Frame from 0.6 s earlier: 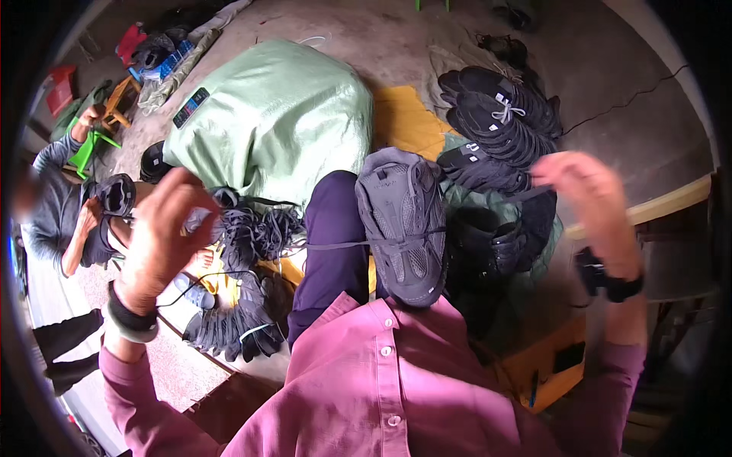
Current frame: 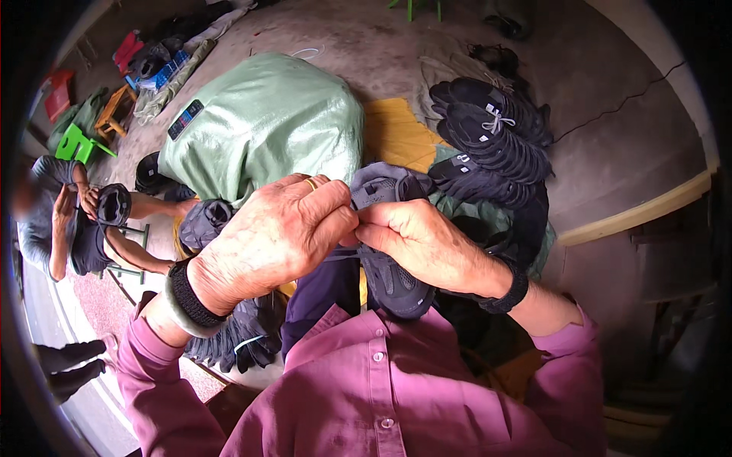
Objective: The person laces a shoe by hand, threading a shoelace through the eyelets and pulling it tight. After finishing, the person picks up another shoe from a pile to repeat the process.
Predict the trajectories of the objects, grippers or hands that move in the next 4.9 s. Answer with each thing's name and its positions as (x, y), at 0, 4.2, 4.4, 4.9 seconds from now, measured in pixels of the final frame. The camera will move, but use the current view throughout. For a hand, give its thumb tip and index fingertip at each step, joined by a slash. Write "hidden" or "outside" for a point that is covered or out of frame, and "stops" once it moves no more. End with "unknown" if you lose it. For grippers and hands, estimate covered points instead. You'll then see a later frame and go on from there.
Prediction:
dark gray flat shoelace: (355, 251) (399, 260) (394, 251) (393, 254)
left hand: (333, 239)/(341, 224) (185, 256)/(190, 260) (218, 288)/(219, 288) (356, 242)/(361, 234)

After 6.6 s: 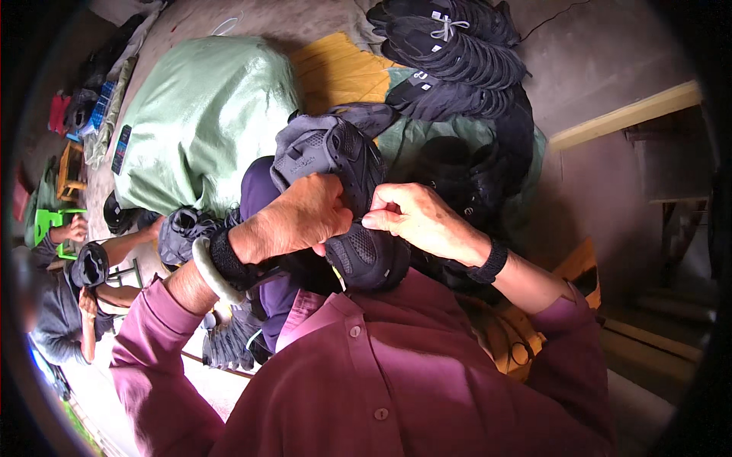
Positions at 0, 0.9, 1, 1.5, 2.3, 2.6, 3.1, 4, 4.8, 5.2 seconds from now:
dark gray sneaker: (345, 199) (348, 199) (335, 203) (339, 200) (343, 198) (343, 198) (334, 196) (338, 196) (334, 196) (331, 194)
dark gray flat shoelace: (357, 221) (347, 215) (334, 220) (340, 220) (347, 219) (347, 220) (336, 218) (334, 219) (324, 214) (326, 214)
left hand: (349, 222)/(338, 221) (115, 171)/(116, 166) (73, 205)/(72, 208) (233, 216)/(236, 204) (309, 225)/(300, 232) (309, 227)/(298, 234) (167, 223)/(167, 234) (289, 223)/(281, 200) (295, 215)/(291, 218) (292, 227)/(288, 216)
right hand: (366, 218)/(382, 220) (368, 216)/(370, 218) (367, 218)/(369, 220) (389, 206)/(384, 208) (405, 205)/(393, 190) (391, 192)/(382, 185) (365, 220)/(361, 205) (382, 221)/(362, 205) (358, 212)/(359, 204) (352, 187)/(351, 181)

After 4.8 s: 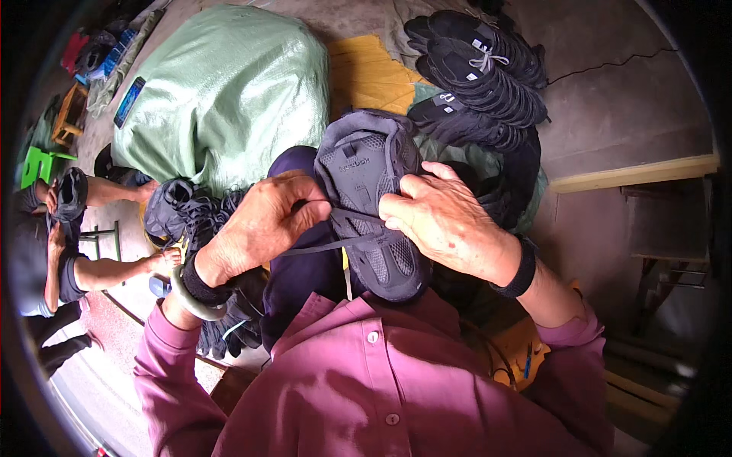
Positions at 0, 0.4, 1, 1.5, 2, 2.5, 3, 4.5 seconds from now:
dark gray flat shoelace: (357, 221) (360, 220) (326, 246) (298, 258) (350, 216) (338, 241) (356, 237) (364, 235)
left hand: (327, 215)/(319, 217) (319, 227)/(316, 214) (294, 262)/(290, 270) (290, 317)/(283, 308) (254, 294)/(255, 287) (296, 271)/(296, 241) (325, 259)/(328, 251) (358, 251)/(354, 256)
right hand: (392, 224)/(395, 217) (394, 199)/(393, 193) (340, 216)/(327, 208) (313, 269)/(308, 261) (506, 134)/(508, 136) (370, 238)/(370, 235) (386, 221)/(394, 213) (381, 237)/(381, 231)

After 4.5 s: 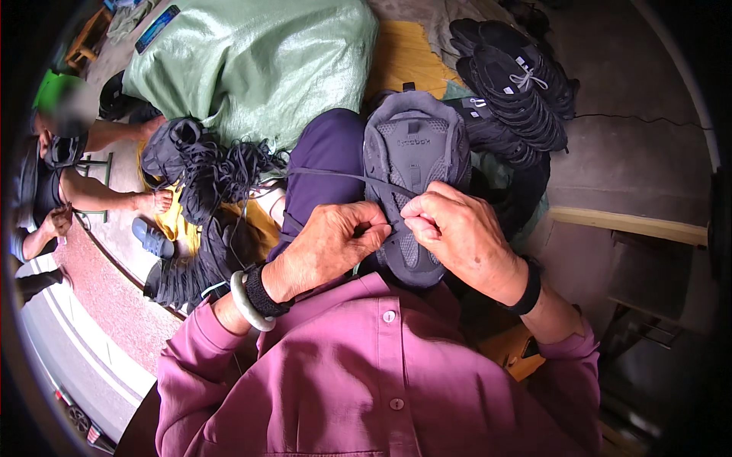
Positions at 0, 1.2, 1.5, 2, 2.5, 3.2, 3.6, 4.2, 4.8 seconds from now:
dark gray sneaker: (414, 185) (412, 180) (406, 176) (394, 177) (395, 177) (392, 179) (390, 171) (395, 186) (395, 191)
dark gray flat shoelace: (396, 217) (395, 211) (395, 204) (383, 196) (385, 195) (383, 197) (386, 194) (385, 184) (413, 200)
left hand: (384, 232)/(377, 236) (394, 230)/(399, 204) (386, 232)/(393, 203) (371, 227)/(363, 210) (375, 226)/(371, 210) (374, 228)/(376, 210) (379, 219)/(382, 202) (359, 228)/(368, 214) (327, 191)/(329, 152)
right hand: (415, 223)/(417, 216) (414, 217)/(417, 215) (406, 215)/(413, 212) (392, 211)/(399, 207) (392, 209)/(394, 203) (394, 210)/(395, 202) (400, 205)/(400, 201) (641, 51)/(623, 35) (650, 33)/(641, 24)

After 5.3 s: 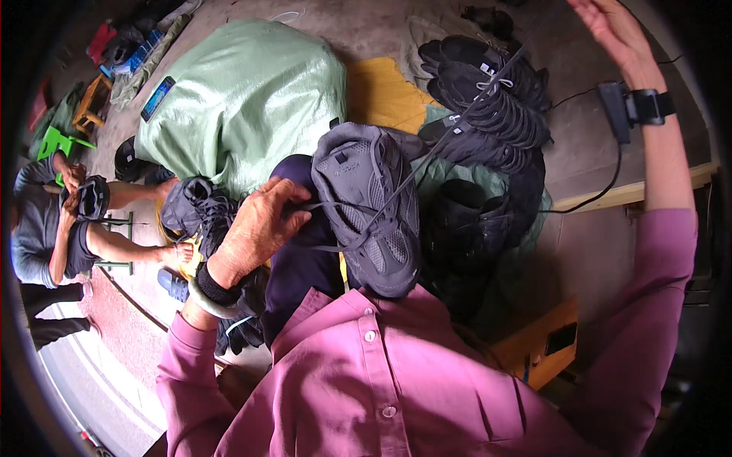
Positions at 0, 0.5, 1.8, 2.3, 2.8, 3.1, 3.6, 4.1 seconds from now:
dark gray flat shoelace: (377, 217) (378, 217) (380, 227) (387, 230) (390, 231) (376, 212) (368, 223) (370, 218)
left hand: (304, 216)/(301, 198) (356, 253)/(349, 243) (354, 261)/(351, 250) (365, 255)/(356, 225) (318, 216)/(316, 189) (318, 229)/(310, 218) (252, 273)/(250, 271) (331, 206)/(334, 195)

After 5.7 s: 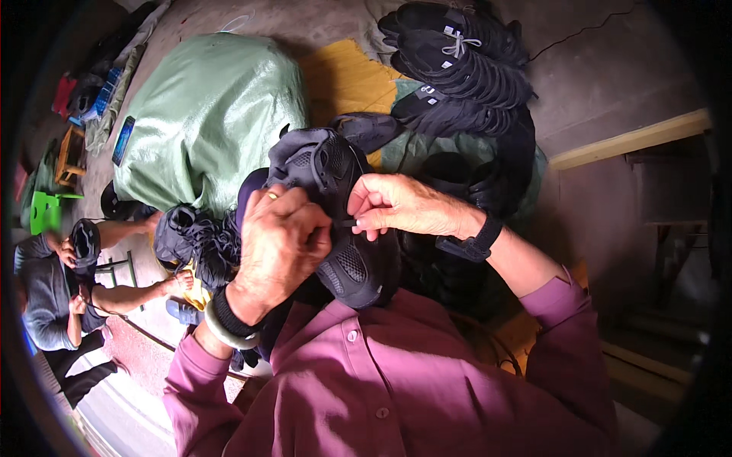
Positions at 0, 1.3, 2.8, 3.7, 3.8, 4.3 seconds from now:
dark gray flat shoelace: (343, 224) (343, 225) (330, 233) stops
left hand: (320, 228)/(323, 223) (296, 234)/(285, 225) (184, 263)/(183, 264) (283, 243)/(277, 218) (288, 246)/(285, 219) (310, 235)/(308, 239)
right hand: (358, 223)/(358, 214) (394, 227)/(396, 221) (367, 219)/(359, 211) (370, 219)/(358, 211) (371, 219)/(359, 209) (361, 212)/(366, 205)

